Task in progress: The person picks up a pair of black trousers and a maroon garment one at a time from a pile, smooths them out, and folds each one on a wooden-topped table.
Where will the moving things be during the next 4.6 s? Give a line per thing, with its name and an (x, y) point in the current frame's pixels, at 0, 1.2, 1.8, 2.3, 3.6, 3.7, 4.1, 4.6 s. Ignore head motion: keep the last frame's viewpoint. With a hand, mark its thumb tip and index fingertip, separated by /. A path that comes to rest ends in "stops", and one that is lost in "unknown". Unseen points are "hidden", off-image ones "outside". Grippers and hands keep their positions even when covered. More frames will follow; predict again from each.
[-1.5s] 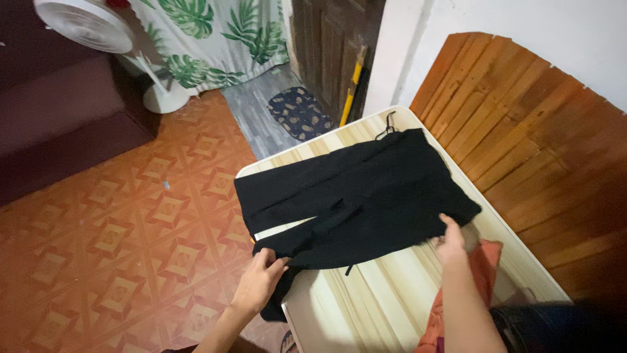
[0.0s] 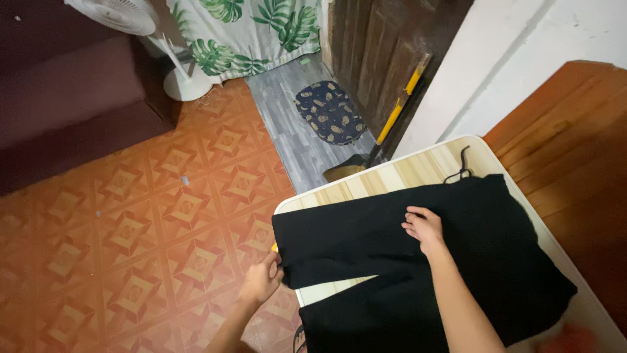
black trousers: (421, 257) (411, 267) (411, 271) (409, 278) (371, 228) (375, 228) (384, 222) (384, 230)
left hand: (279, 270)/(277, 259) (305, 292)/(278, 266) outside outside (248, 211)/(254, 208) (250, 203)/(252, 205) (283, 204)/(268, 189) (278, 268)/(288, 269)
right hand: (408, 215)/(407, 209) (436, 260)/(436, 246) (483, 330)/(488, 320) (506, 308)/(525, 298) (467, 175)/(480, 169) (466, 175)/(484, 174) (444, 175)/(469, 159) (369, 227)/(370, 211)

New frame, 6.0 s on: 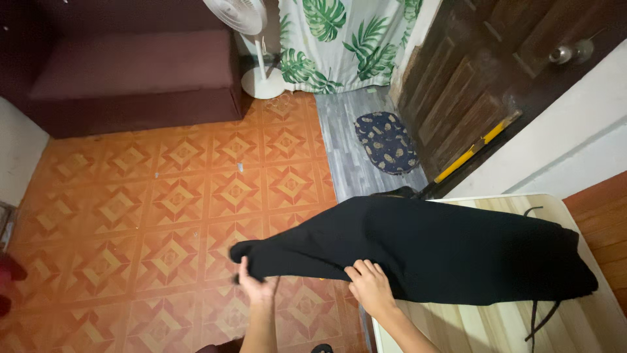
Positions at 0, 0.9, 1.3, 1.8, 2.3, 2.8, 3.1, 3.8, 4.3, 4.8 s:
black trousers: (426, 250) (446, 261) (461, 262) (449, 264) (438, 257) (442, 252) (438, 252) (443, 266) (473, 282) (500, 334)
left hand: (246, 257)/(256, 247) (336, 254)/(329, 227) (384, 295)/(385, 267) (320, 264)/(333, 268) (318, 276)/(319, 263) (316, 283)/(319, 263) (307, 271)/(312, 258) (311, 245)/(316, 237) (337, 255)/(337, 238) (395, 276)/(401, 261)
right hand: (352, 285)/(348, 270) (386, 258)/(374, 252) (388, 255)/(393, 249) (376, 229)/(370, 220) (398, 253)/(404, 245) (392, 260)/(409, 245) (389, 289)/(398, 276) (353, 287)/(351, 264) (419, 309)/(426, 287) outside

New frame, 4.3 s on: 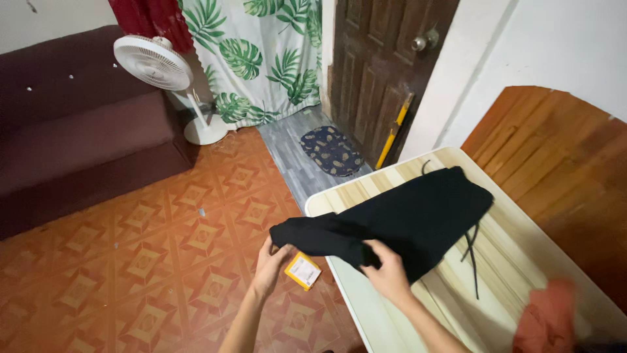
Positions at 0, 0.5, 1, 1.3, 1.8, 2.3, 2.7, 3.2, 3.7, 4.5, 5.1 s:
black trousers: (397, 226) (417, 251) (427, 274) (428, 277) (433, 284) (447, 289) (460, 294) (492, 276) (492, 290) (498, 306) outside
left hand: (290, 246)/(287, 233) (330, 238)/(333, 226) (354, 272)/(361, 262) (361, 274)/(367, 264) (371, 274)/(377, 266) (364, 268)/(372, 261) (394, 239)/(400, 234) (429, 251)/(417, 214) (414, 249)/(427, 215) (423, 271)/(423, 255) outside
right hand: (364, 262)/(364, 242) (434, 311)/(439, 298) outside/(460, 339) (455, 352)/(469, 337) (483, 337)/(479, 335) (519, 337)/(519, 334) (501, 337)/(550, 292) (592, 305)/(610, 271) (602, 326)/(616, 301) (608, 352)/(617, 338) outside

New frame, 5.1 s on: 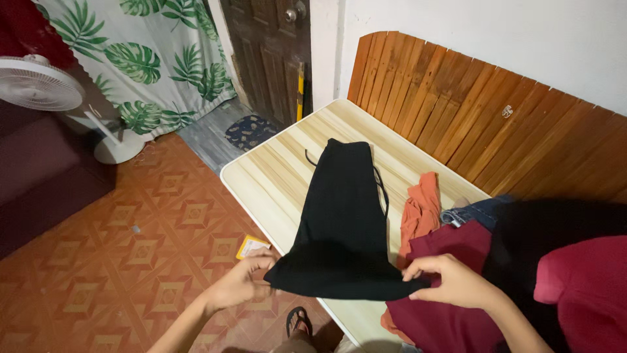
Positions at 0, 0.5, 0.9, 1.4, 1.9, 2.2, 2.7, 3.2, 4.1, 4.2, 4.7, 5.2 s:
black trousers: (343, 230) (343, 217) (343, 218) (347, 215) (350, 217) (348, 212) (350, 216) (349, 209) (347, 213) stops
left hand: (275, 294)/(280, 280) (303, 218)/(293, 219) (311, 224)/(309, 228) (313, 232)/(312, 229) (324, 215)/(315, 198) (336, 208)/(332, 192) (337, 212)/(333, 196) (333, 214)/(333, 198) (301, 211)/(302, 193) (297, 228)/(306, 206) (293, 258)/(322, 252) (291, 261)/(320, 252)
right hand: (416, 297)/(406, 275) (387, 220)/(388, 228) (368, 233)/(380, 234) (380, 244)/(381, 243) (380, 201)/(391, 191) (367, 187)/(374, 169) (380, 185)/(385, 189) (359, 156)/(358, 153) (375, 214)/(374, 196) (380, 234)/(373, 218) (399, 272)/(369, 250) (396, 276)/(367, 251)

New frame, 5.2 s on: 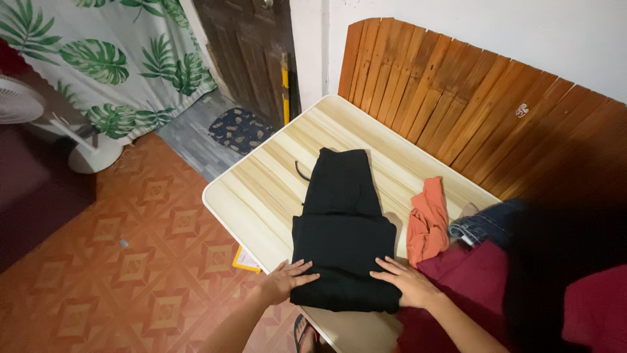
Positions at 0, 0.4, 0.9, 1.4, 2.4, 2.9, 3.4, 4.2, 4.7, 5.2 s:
black trousers: (343, 235) (345, 235) (350, 219) (350, 201) (358, 191) (346, 139) (343, 127) (341, 116) stops
left hand: (287, 290)/(318, 277) (289, 271)/(312, 254) (301, 191)/(302, 186) (338, 232)/(329, 206) (337, 197)/(333, 196) (306, 131)/(315, 134) (294, 178)/(299, 180) (320, 173)/(326, 175) (331, 225)/(328, 201) (305, 210)/(299, 191)
right hand: (403, 302)/(369, 275) (398, 276)/(386, 265) (404, 193)/(400, 192) (349, 229)/(348, 208) (336, 231)/(348, 197) (365, 143)/(363, 141) (345, 152)/(332, 157) (373, 157)/(370, 160) (383, 193)/(383, 189) (310, 214)/(309, 195)

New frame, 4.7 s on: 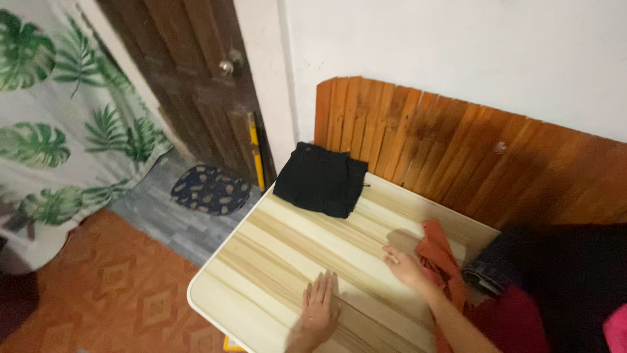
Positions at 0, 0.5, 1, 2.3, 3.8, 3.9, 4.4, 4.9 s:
left hand: (338, 308)/(328, 278) (306, 296)/(294, 273) (247, 259)/(229, 246) (281, 298)/(248, 294) (328, 333)/(300, 318) (370, 348)/(345, 326) (308, 321)/(278, 308) (318, 232)/(295, 221)
right hand: (383, 256)/(381, 250) (311, 297)/(306, 274) (291, 281)/(288, 258) (371, 257)/(371, 239) (366, 295)/(333, 300) (372, 295)/(344, 294) (371, 302)/(358, 297) (340, 261)/(330, 281)

